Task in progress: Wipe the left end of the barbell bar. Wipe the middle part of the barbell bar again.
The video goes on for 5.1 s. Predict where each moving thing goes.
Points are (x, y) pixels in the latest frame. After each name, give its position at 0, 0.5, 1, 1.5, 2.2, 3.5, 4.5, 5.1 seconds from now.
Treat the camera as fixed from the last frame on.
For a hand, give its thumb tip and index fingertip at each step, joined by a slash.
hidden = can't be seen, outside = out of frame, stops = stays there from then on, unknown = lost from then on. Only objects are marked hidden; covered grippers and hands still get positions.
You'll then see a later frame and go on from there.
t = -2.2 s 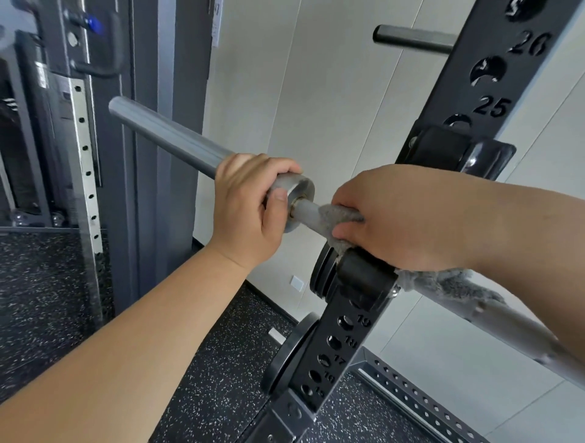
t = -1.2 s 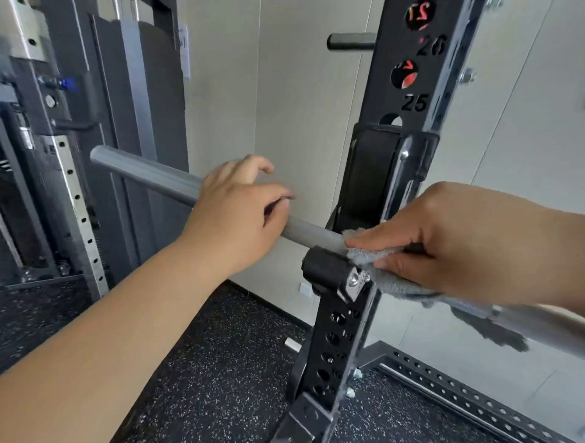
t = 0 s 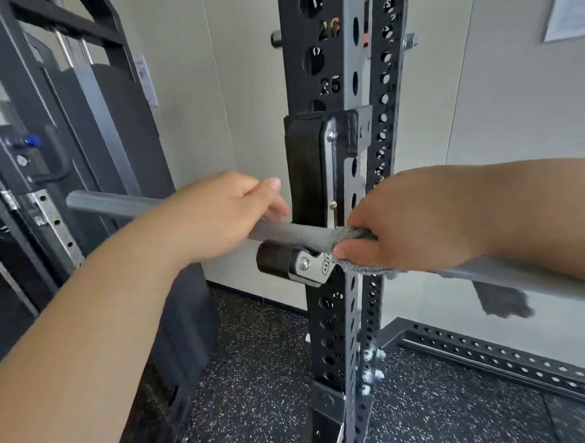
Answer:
gray cleaning cloth: (370, 265) (411, 267) (404, 258) (534, 276) (579, 277) outside outside outside
steel barbell: (535, 278) outside (373, 251) (454, 262) outside outside outside outside
left hand: (278, 176)/(290, 216) (321, 209)/(315, 234) (344, 216)/(345, 243) (344, 213)/(330, 250) (342, 218)/(325, 247) (450, 232)/(449, 267) (461, 227)/(440, 276) (460, 226)/(443, 271)
right hand: (328, 245)/(380, 247) (379, 263)/(416, 275) (405, 267)/(436, 266) (513, 289)/(566, 277) (558, 301)/outside outside outside (574, 304)/outside

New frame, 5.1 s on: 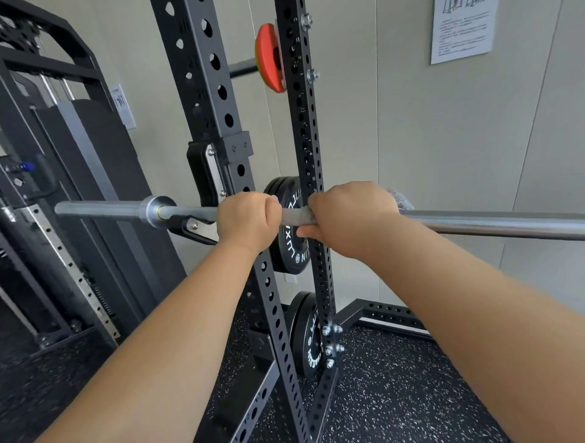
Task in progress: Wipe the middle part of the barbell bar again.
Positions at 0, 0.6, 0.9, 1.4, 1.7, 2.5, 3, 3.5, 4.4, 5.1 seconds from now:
gray cleaning cloth: (399, 200) (357, 218) (459, 200) (485, 273) (391, 220) (434, 249) (467, 267) (523, 245) (476, 264) (403, 249)
steel barbell: (503, 225) (522, 226) (543, 226) outside outside outside outside outside outside (566, 226)
left hand: (266, 197)/(262, 222) (267, 203)/(268, 221) (267, 202)/(267, 219) (267, 203)/(266, 224) (274, 196)/(267, 223) (340, 193)/(326, 208) (335, 186)/(326, 208) (336, 183)/(324, 207) (361, 192)/(352, 226) (355, 194)/(352, 224)
right hand: (298, 226)/(325, 214) (340, 228)/(378, 216) (334, 226)/(368, 216) (456, 184)/(470, 223) (413, 240)/(417, 224) (427, 203)/(468, 224) (438, 237)/(466, 219) (500, 241)/(572, 224) (455, 219)/(489, 214) (405, 184)/(438, 214)

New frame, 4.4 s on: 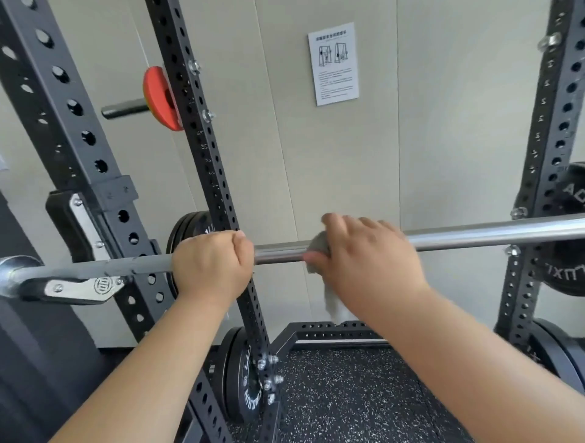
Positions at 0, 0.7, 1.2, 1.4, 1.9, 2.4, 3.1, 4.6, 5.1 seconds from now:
gray cleaning cloth: (329, 283) (275, 278) (309, 267) (307, 282) (401, 275) (512, 267) outside outside outside
steel barbell: (420, 240) (381, 243) (292, 251) (387, 241) (371, 245) (414, 242) (442, 238) (463, 237) (473, 229)
left hand: (233, 230)/(231, 263) (230, 232)/(233, 260) (233, 232)/(228, 264) (262, 230)/(251, 262) (288, 230)/(280, 264) (439, 224)/(406, 254) outside/(524, 231) outside/(547, 230) outside/(560, 237)
right hand: (306, 247)/(335, 238) (268, 220)/(301, 242) (319, 222)/(340, 247) (296, 242)/(314, 246) (403, 230)/(413, 239) (524, 213)/(524, 224) outside outside outside

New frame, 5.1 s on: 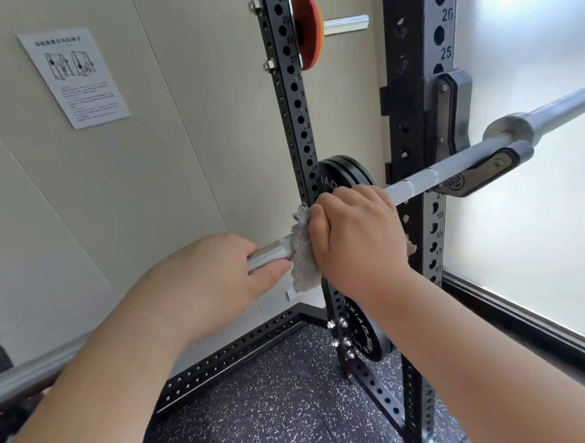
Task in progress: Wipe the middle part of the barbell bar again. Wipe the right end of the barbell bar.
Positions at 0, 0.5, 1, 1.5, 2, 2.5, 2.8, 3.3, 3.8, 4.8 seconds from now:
gray cleaning cloth: (304, 256) (295, 266) (314, 262) (322, 257) (318, 245) (290, 269) (300, 252) (312, 253) (297, 253) (262, 283)
steel barbell: (155, 306) (134, 325) (126, 327) (127, 326) (114, 337) (107, 338) (94, 343) (129, 326) (125, 316) (110, 338)
left hand: (290, 257)/(253, 276) (283, 270)/(236, 279) (283, 251)/(241, 273) (270, 242)/(224, 289) (271, 248)/(218, 297) (267, 250)/(221, 286) (266, 258)/(228, 278) (266, 290)/(234, 289) (267, 275)/(236, 285) (254, 290)/(225, 296)
right hand: (322, 197)/(328, 221) (313, 221)/(316, 226) (325, 213)/(327, 221) (328, 199)/(336, 222) (332, 194)/(344, 222) (301, 220)/(309, 235) (322, 208)/(329, 232) (329, 201)/(337, 226) (320, 210)/(320, 229) (282, 228)/(286, 240)

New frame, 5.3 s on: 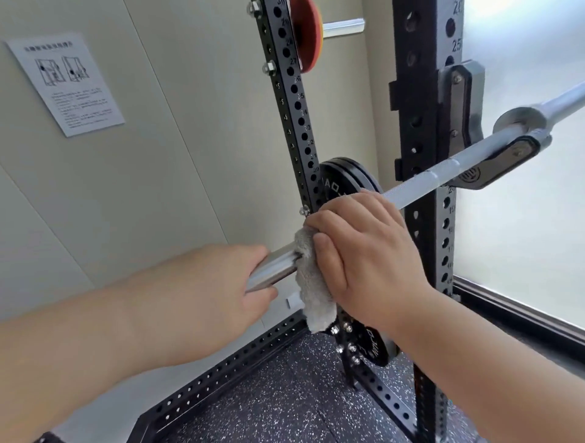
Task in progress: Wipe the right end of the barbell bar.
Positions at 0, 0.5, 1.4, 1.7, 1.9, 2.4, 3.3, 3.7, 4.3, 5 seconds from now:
gray cleaning cloth: (313, 281) (343, 247) (333, 232) (327, 242) (324, 253) (340, 257) (323, 277) (326, 287) (329, 286) (341, 286)
steel barbell: (146, 347) (142, 350) (151, 344) (150, 346) (148, 346) (143, 353) (160, 329) (165, 331) (163, 332) (154, 348)
left hand: (279, 282)/(258, 283) (291, 273)/(276, 293) (282, 279)/(288, 287) (281, 283)/(287, 288) (286, 284)/(284, 287) (294, 263)/(283, 277) (288, 278)/(269, 277) (287, 283)/(258, 277) (293, 272)/(277, 297) (318, 264)/(256, 305)
right hand: (322, 224)/(315, 228) (342, 192)/(336, 186) (341, 243)/(334, 219) (323, 254)/(325, 217) (343, 246)/(328, 218) (360, 251)/(341, 212) (340, 270)/(324, 230) (341, 273)/(323, 234) (347, 269)/(325, 230) (357, 252)/(341, 214)

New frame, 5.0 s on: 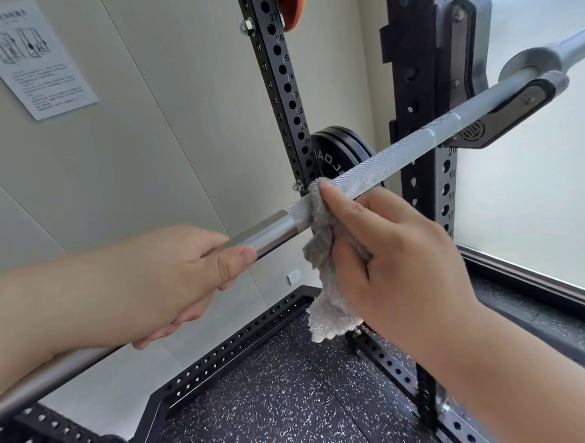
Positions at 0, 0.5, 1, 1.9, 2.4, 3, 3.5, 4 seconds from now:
gray cleaning cloth: (325, 265) (305, 263) (319, 243) (327, 238) (339, 251) (337, 260) (315, 266) (323, 239)
steel barbell: (96, 353) (111, 326) (116, 329) (135, 311) (130, 318) (124, 324) (131, 319) (120, 336)
left hand: (289, 242)/(228, 292) (261, 243)/(214, 281) (278, 263)/(281, 262) (284, 253)/(254, 255) unknown
right hand: (342, 225)/(323, 182) (320, 252)/(302, 204) (334, 232)/(317, 186) (343, 217)/(322, 177) (356, 211)/(329, 171) (349, 219)/(318, 180) (325, 249)/(300, 204) (336, 223)/(311, 180)

